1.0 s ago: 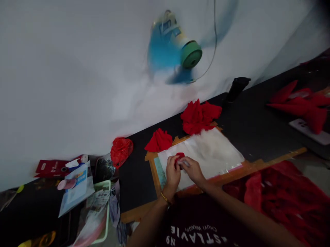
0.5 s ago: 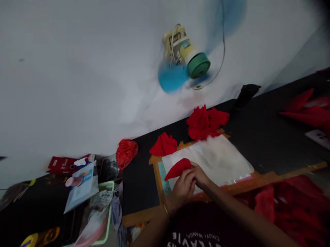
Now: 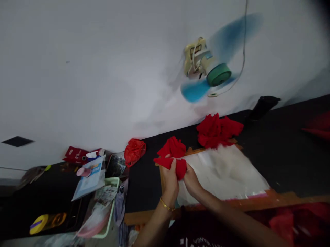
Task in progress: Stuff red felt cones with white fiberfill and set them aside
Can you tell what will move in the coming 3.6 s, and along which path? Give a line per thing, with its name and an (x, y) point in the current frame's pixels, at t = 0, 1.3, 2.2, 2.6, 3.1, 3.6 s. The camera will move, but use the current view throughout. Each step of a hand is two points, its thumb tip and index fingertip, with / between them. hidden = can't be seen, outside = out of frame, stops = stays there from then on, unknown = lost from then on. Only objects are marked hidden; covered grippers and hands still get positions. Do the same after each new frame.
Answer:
red felt cone: (173, 165) (189, 173) (197, 175) (197, 175) (195, 175) (201, 179)
right hand: (177, 168)/(175, 164) (188, 177)/(183, 172) (192, 177)/(188, 167) (192, 177)/(185, 164) (194, 183)/(187, 170) unknown

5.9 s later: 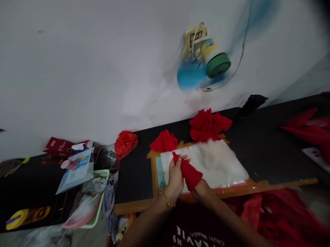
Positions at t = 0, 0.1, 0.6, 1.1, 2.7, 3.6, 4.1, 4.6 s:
red felt cone: (189, 173) (189, 173) (192, 173) (194, 172) (196, 171) (202, 173) (194, 177) (194, 175)
left hand: (182, 156)/(180, 155) (182, 156)/(181, 155) (180, 158)/(185, 155) (185, 163)/(190, 159) (184, 156)/(190, 153) (194, 163)/(191, 156) (186, 161)/(186, 156) (186, 161)/(185, 156)
right hand: (188, 183)/(183, 166) (188, 183)/(183, 166) (187, 180)/(185, 163) (188, 172)/(184, 160) (192, 166)/(185, 158) (194, 168)/(186, 166) (184, 171)/(178, 170) (186, 168)/(179, 166)

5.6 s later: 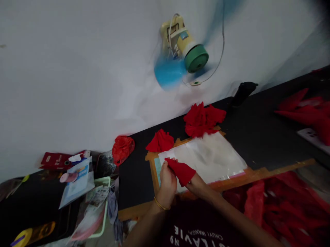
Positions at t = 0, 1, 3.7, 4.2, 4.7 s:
red felt cone: (181, 172) (179, 170) (165, 168) stops
left hand: (168, 160)/(171, 159) (172, 163)/(173, 161) (200, 166)/(193, 149) (189, 159)/(191, 154) unknown
right hand: (181, 178)/(171, 167) (176, 173)/(172, 167) (205, 155)/(198, 150) (210, 154)/(202, 152) (212, 154)/(206, 144)

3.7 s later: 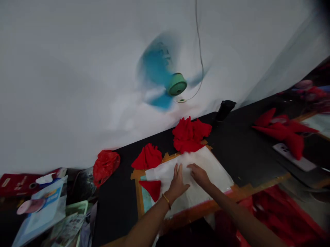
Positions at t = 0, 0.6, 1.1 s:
left hand: (189, 187)/(182, 167) (177, 178)/(179, 172) unknown
right hand: (193, 172)/(187, 168) (198, 172)/(191, 168) (200, 171)/(194, 161)

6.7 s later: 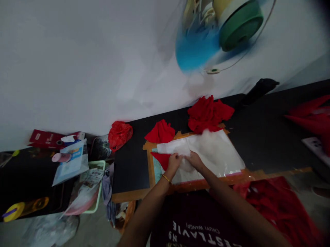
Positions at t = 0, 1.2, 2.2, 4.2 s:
left hand: (183, 157)/(181, 158) (181, 154)/(179, 150) (184, 159)/(181, 159) (184, 154)/(183, 153)

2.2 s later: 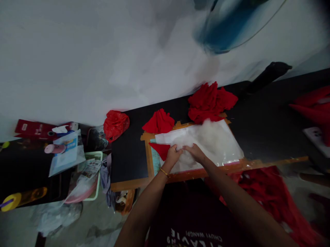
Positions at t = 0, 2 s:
right hand: (184, 147)/(182, 148) (186, 147)/(186, 142)

